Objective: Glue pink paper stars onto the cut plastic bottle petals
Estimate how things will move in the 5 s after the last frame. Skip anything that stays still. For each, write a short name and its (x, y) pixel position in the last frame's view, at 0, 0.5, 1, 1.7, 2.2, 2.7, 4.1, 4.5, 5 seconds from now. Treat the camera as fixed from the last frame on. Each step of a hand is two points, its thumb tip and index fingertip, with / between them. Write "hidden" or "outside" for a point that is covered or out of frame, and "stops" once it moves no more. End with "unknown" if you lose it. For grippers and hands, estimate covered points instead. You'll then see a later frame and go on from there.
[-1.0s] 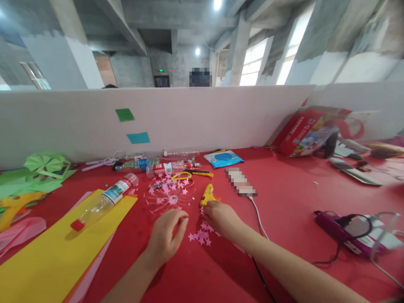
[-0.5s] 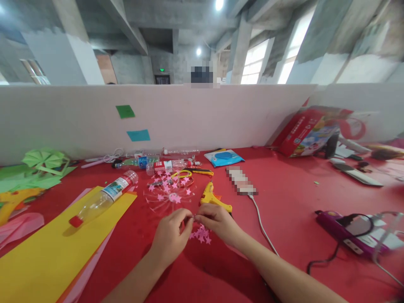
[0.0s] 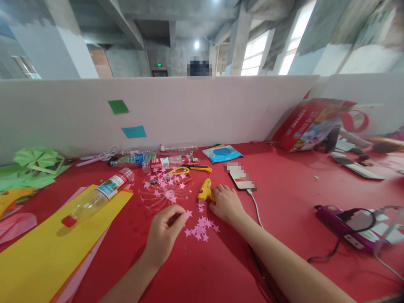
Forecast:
yellow hot glue gun: (206, 191) (210, 196) (211, 204) (211, 215) (210, 216) (210, 216) (191, 192) (193, 194) (194, 196)
pink paper star: (189, 214) (191, 217) (191, 215) (170, 201) (171, 201) (170, 202) hidden (209, 238) (210, 238)
left hand: (186, 215)/(185, 225) (189, 217)/(188, 226) (189, 217)/(189, 227) (171, 204)/(172, 210) (171, 204)/(171, 211) (170, 204)/(170, 212) (203, 230)/(206, 238) (204, 237)/(206, 245) (205, 236)/(208, 244)
right hand: (214, 203)/(211, 197) (202, 212)/(203, 211) (200, 217)/(198, 211) (201, 227)/(202, 233) (198, 229)/(205, 235) (198, 228)/(202, 235) (214, 202)/(210, 202) (218, 201)/(216, 205) (221, 193)/(222, 219)

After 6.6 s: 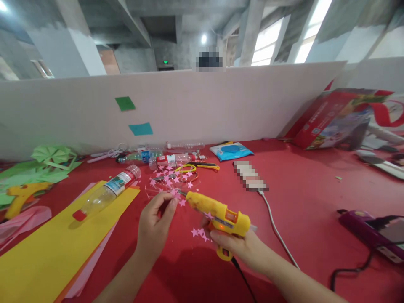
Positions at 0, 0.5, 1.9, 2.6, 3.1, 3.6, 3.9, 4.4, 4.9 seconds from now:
yellow hot glue gun: (220, 215) (220, 217) (219, 215) (210, 192) stops
pink paper star: (175, 194) (176, 196) (180, 202) (192, 215) (188, 227) (190, 229) (195, 216) (202, 200) (189, 208)
left hand: (175, 200)/(176, 203) (175, 201)/(178, 206) (177, 204)/(180, 209) (191, 216)/(188, 228) (186, 229)/(182, 237) (188, 229)/(184, 238) (185, 207)/(188, 204) (192, 199)/(192, 197) (181, 205)/(184, 205)
right hand: (207, 232)/(204, 227) (208, 226)/(206, 232) (207, 226)/(210, 235) (214, 199)/(216, 199) (196, 225)/(191, 229) (192, 225)/(194, 229) (206, 193)/(205, 198) (208, 201)/(205, 205) (195, 208)/(192, 213)

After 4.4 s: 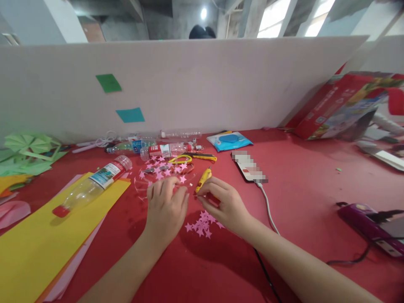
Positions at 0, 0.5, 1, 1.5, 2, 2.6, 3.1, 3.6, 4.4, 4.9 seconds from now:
pink paper star: (196, 195) (180, 205) (178, 202) (177, 202) (176, 201) (175, 198) (174, 198) (169, 192) (186, 184) (186, 184)
left hand: (185, 193)/(186, 191) (174, 200)/(176, 200) (173, 203)/(178, 203) (173, 202)/(179, 203) (173, 202)/(178, 202) (172, 199)/(175, 200) (172, 197)/(174, 199) (168, 195)/(172, 188) (153, 193)/(153, 198) (141, 187)/(136, 208)
right hand: (203, 195)/(200, 200) (188, 204)/(185, 209) (185, 202)/(182, 206) (183, 203)/(183, 206) (184, 200)/(182, 205) (187, 200)/(183, 205) (187, 200)/(183, 205) (189, 200)/(184, 204) (208, 189)/(202, 191) (207, 191)/(203, 195)

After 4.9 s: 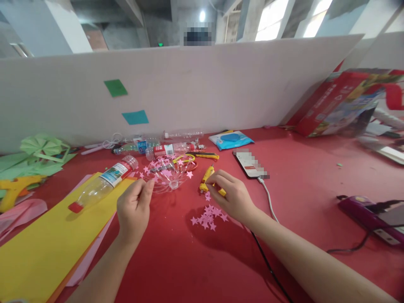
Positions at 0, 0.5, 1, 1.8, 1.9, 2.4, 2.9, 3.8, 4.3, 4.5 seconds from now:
yellow hot glue gun: (208, 180) (208, 180) (208, 180) (208, 180) (208, 180) (208, 180) (208, 180) (208, 180) (209, 181) (225, 169)
left hand: (150, 182)/(146, 201) (153, 179)/(151, 192) (90, 180)/(98, 194) (141, 190)/(139, 196) (141, 192)/(139, 202) (179, 204)/(170, 224) (186, 215)/(181, 227) (193, 212)/(193, 230) (190, 213)/(187, 232) (189, 213)/(189, 228)
right hand: (211, 185)/(207, 189) (187, 186)/(180, 184) (171, 195)/(165, 189) (178, 180)/(172, 179) (190, 189)/(186, 190) (193, 221)/(201, 228) (200, 230)/(202, 230) (195, 223)/(196, 229) (215, 188)/(217, 186) (224, 176)/(220, 178)

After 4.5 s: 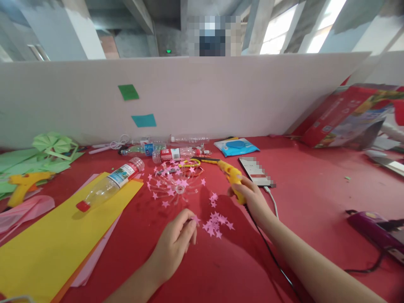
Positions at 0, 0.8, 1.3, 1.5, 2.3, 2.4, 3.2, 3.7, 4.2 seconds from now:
yellow hot glue gun: (232, 176) (226, 218) (224, 222) (222, 221) (222, 220) (222, 220) (221, 226) (221, 187) (213, 188)
pink paper star: (196, 220) (206, 227) (181, 210) (180, 208) (180, 206) (180, 206) (180, 209) (193, 216) (193, 220)
left hand: (197, 219)/(196, 234) (205, 228)/(204, 237) (179, 209)/(178, 218) (178, 208)/(178, 218) (178, 209)/(178, 220) (178, 209)/(178, 220) (177, 215)/(181, 221) (192, 217)/(188, 229) (190, 223)/(187, 230)
right hand: (231, 184)/(227, 185) (211, 223)/(216, 225) (215, 233)/(219, 242) (214, 230)/(217, 241) (212, 231)/(221, 236) (212, 231)/(220, 235) (211, 233)/(220, 241) (229, 197)/(228, 196) (208, 208)/(205, 210)

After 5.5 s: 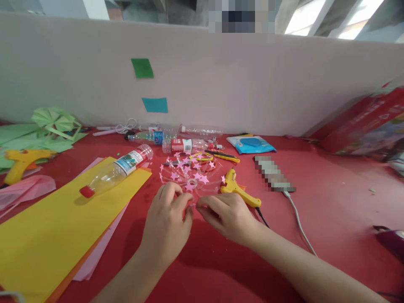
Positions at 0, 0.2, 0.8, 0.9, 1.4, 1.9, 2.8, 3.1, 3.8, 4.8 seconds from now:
left hand: (184, 204)/(192, 200) (184, 204)/(192, 200) (189, 205)/(194, 201) (190, 204)/(194, 201) (189, 204)/(194, 202) (188, 204)/(193, 203) (188, 198)/(191, 200) (187, 198)/(190, 194) (174, 192)/(171, 201) (128, 180)/(139, 200)
right hand: (201, 207)/(198, 211) (201, 207)/(199, 212) (202, 206)/(201, 209) (203, 205)/(201, 209) (202, 201)/(199, 205) (201, 202)/(199, 207) (205, 201)/(201, 202) (218, 193)/(211, 193) (249, 197)/(242, 197) (247, 201)/(238, 201)

